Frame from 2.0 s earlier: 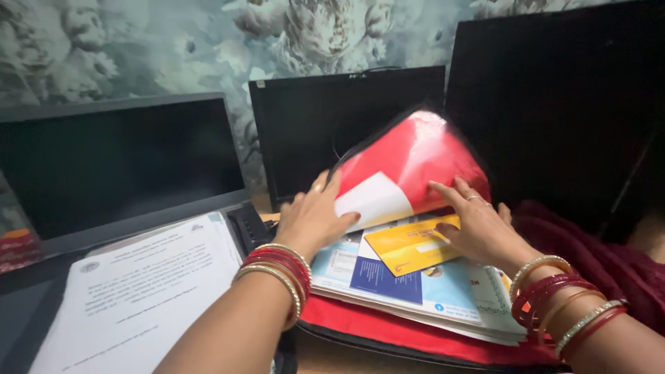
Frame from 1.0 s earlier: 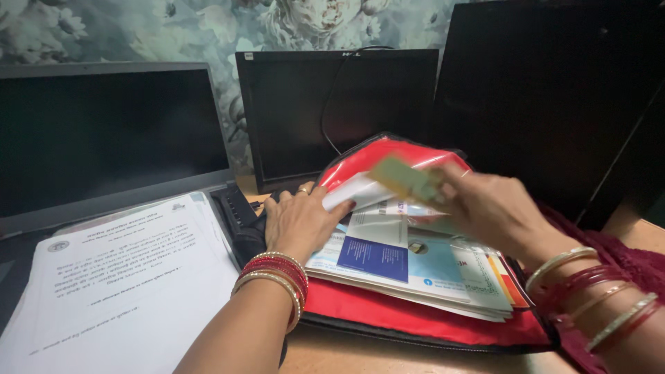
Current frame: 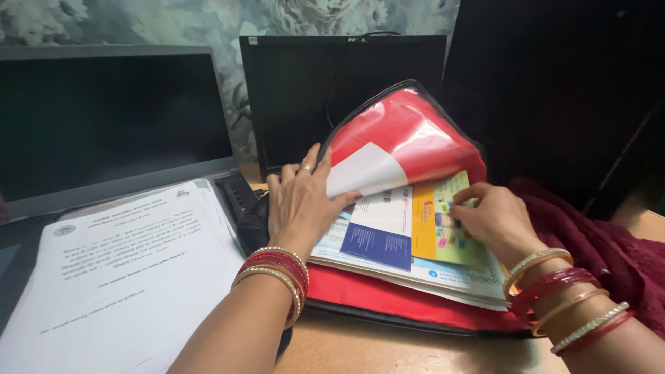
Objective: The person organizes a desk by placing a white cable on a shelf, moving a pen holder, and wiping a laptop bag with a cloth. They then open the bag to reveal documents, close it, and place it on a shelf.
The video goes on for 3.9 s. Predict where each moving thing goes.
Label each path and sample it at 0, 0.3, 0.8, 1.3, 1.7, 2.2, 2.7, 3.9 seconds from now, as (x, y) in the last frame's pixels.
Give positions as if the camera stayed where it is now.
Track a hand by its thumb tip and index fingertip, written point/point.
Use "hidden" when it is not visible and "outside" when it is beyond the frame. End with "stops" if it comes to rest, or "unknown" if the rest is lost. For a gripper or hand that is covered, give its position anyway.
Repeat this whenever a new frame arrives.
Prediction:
black zippered bag with red lining: (400, 213) (399, 206) (392, 198) (378, 200) (378, 191) (403, 206) (399, 193) (404, 213)
yellow card: (445, 220) (434, 225) (427, 216) (427, 216) hidden hidden hidden hidden
stack of documents and certificates: (410, 251) (410, 251) (410, 251) (378, 250) (390, 239) (403, 229) (411, 225) (419, 231)
left hand: (359, 199)/(327, 152) (356, 202)/(338, 158) (327, 245)/(334, 184) (326, 209)/(306, 158) (326, 214)/(318, 141) (310, 199)/(330, 140) (329, 253)/(315, 223) (343, 248)/(336, 227)
right hand: (458, 216)/(462, 208) (436, 224)/(429, 204) (410, 256)/(412, 224) (420, 274)/(409, 244) (443, 187)/(439, 180) (459, 153)/(456, 150) (456, 156)/(457, 155) (446, 165)/(448, 159)

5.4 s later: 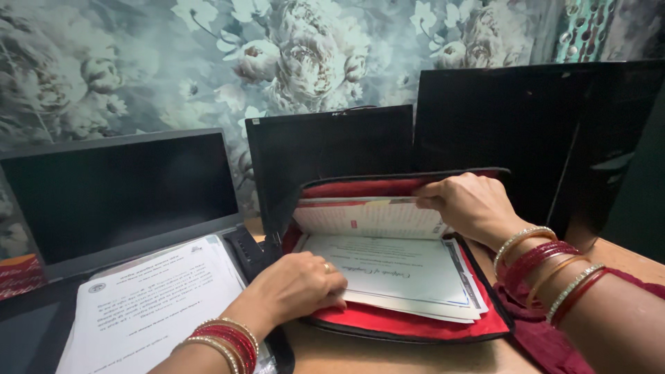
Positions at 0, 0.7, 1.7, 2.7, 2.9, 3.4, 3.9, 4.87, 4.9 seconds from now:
black zippered bag with red lining: (395, 255) (392, 252) (390, 254) (388, 242) (387, 241) (391, 250) (390, 253) (385, 247) (385, 247)
stack of documents and certificates: (390, 258) (387, 255) (387, 257) (399, 251) (398, 246) (391, 253) (390, 257) (378, 253) (379, 252)
left hand: (346, 305)/(329, 291) (338, 279)/(336, 281) (334, 211)/(346, 196) (357, 287)/(366, 240) (353, 249)/(351, 246) (355, 206)/(354, 206) (366, 242)/(360, 237) (357, 272)/(356, 275) (358, 271)/(358, 274)
right hand: (423, 202)/(420, 201) (421, 206)/(421, 201) (419, 214)/(420, 204) (424, 216)/(420, 206) (426, 221)/(424, 210) (423, 209)/(432, 214) (428, 208)/(423, 200) (425, 215)/(421, 201) (425, 215)/(421, 202)

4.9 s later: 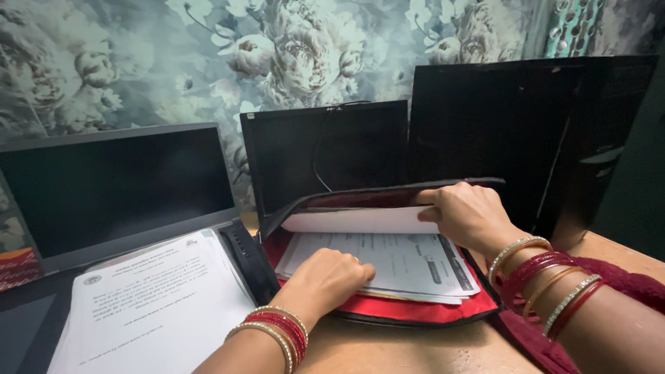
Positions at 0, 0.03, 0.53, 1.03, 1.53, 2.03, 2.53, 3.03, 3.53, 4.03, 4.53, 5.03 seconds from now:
black zippered bag with red lining: (382, 249) (383, 249) (380, 251) (379, 248) (387, 254) (383, 247) (375, 250) (367, 250) (370, 260) (372, 261) (354, 265) (349, 268)
stack of documents and certificates: (376, 255) (377, 254) (380, 252) (381, 253) (391, 222) (390, 269) (385, 296) stops
left hand: (355, 274)/(354, 278) (356, 274)/(356, 276) (352, 221)/(359, 215) (367, 278)/(363, 266) (350, 227)/(352, 230) (354, 246)/(352, 244) (329, 237)/(344, 217) (341, 268)/(346, 270) (354, 280)/(348, 249) (264, 262)/(265, 263) (240, 301)/(251, 281) (229, 293)/(244, 288)
right hand: (422, 217)/(418, 203) (422, 216)/(418, 203) (414, 219)/(419, 212) (422, 221)/(419, 205) (429, 223)/(424, 210) (436, 262)/(426, 247) (413, 236)/(428, 223) (406, 263)/(402, 259) (377, 284)/(385, 243) (374, 293)/(379, 270) (259, 305)/(270, 298) (246, 305)/(252, 291)

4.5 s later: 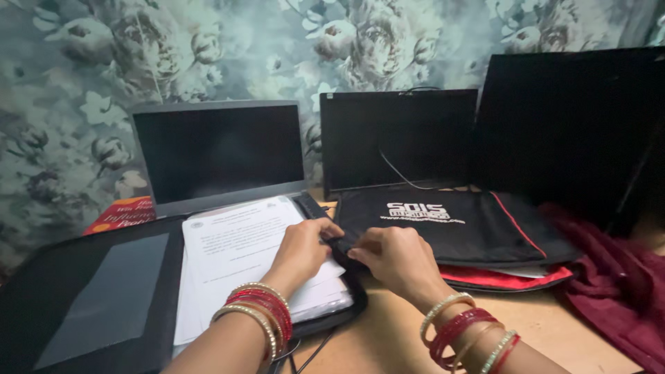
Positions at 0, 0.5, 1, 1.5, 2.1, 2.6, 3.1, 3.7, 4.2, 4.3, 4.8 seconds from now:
black zippered bag with red lining: (447, 234) (442, 236) (442, 242) (447, 243) (459, 226) (490, 223) (503, 227) (493, 242) (475, 234) (476, 234) (464, 232)
left hand: (327, 249)/(338, 233) (321, 239)/(333, 237) (328, 238)/(326, 235) (361, 255)/(368, 230) (397, 217)/(403, 219) (553, 258)/(555, 233) (582, 259)/(582, 252) (621, 303)/(591, 254) (593, 295)/(584, 260) (585, 295)/(579, 265) (487, 329)/(493, 295)
right hand: (353, 254)/(360, 250) (337, 252)/(342, 240) (348, 251)/(358, 251) (408, 259)/(413, 257) (504, 255)/(518, 257) (598, 258)/(609, 258) (638, 259)/(653, 266) (641, 259)/(656, 264) (618, 268)/(639, 269) (613, 270)/(632, 273) (580, 271)/(600, 272)

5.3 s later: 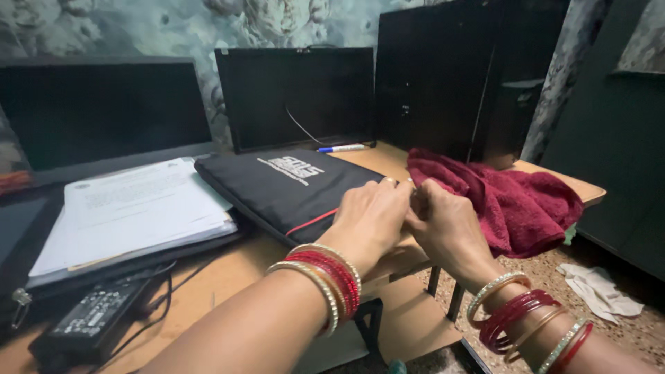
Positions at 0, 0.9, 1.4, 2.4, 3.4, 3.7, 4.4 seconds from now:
black zippered bag with red lining: (306, 192) (347, 215) (320, 231) (304, 226) (358, 219) (363, 221) (379, 216)
maroon towel: (504, 203) (525, 211) (439, 198) (320, 171) (381, 173) (381, 182) (443, 183)
left hand: (401, 213)/(403, 194) (380, 222)/(359, 198) (301, 206)/(284, 192) (259, 202)/(241, 177) (312, 191)/(304, 184) (316, 191)/(311, 188) (326, 198)/(320, 180)
right hand: (402, 209)/(421, 205) (479, 202)/(506, 187) (406, 153)/(410, 149) (260, 175)/(257, 165) (346, 171)/(345, 162) (341, 184)/(339, 172) (409, 185)/(402, 171)

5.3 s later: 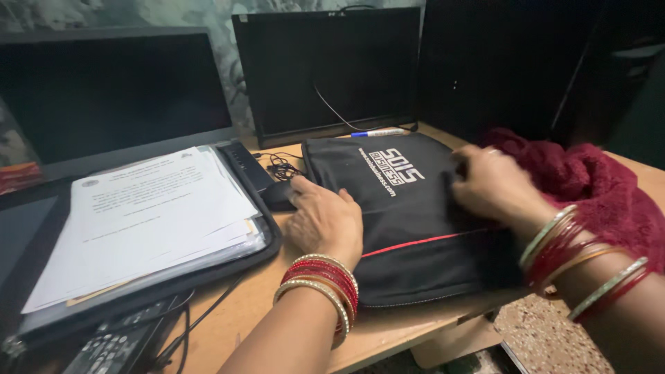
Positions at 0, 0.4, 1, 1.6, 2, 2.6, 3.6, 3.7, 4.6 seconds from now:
black zippered bag with red lining: (410, 213) (401, 218) (369, 154) (351, 138) (358, 136) (330, 147) (328, 209) (325, 210) (341, 218)
maroon towel: (582, 192) (588, 319) (588, 319) (588, 319) (588, 319) hidden (525, 191) (518, 191) (350, 211)
left hand: (342, 190)/(302, 187) (314, 212)/(309, 218) (336, 67)/(317, 77) (272, 128)/(216, 144) (221, 117)/(203, 132) (199, 90)/(165, 96) (224, 190)/(192, 178) (221, 188)/(194, 179) (219, 199)/(200, 177)
right hand: (458, 182)/(458, 155) (349, 324)/(349, 208) (393, 174)/(399, 103) outside outside (435, 41)/(439, 45) (485, 199)/(502, 194) (470, 197)/(499, 189) (235, 210)/(246, 195)

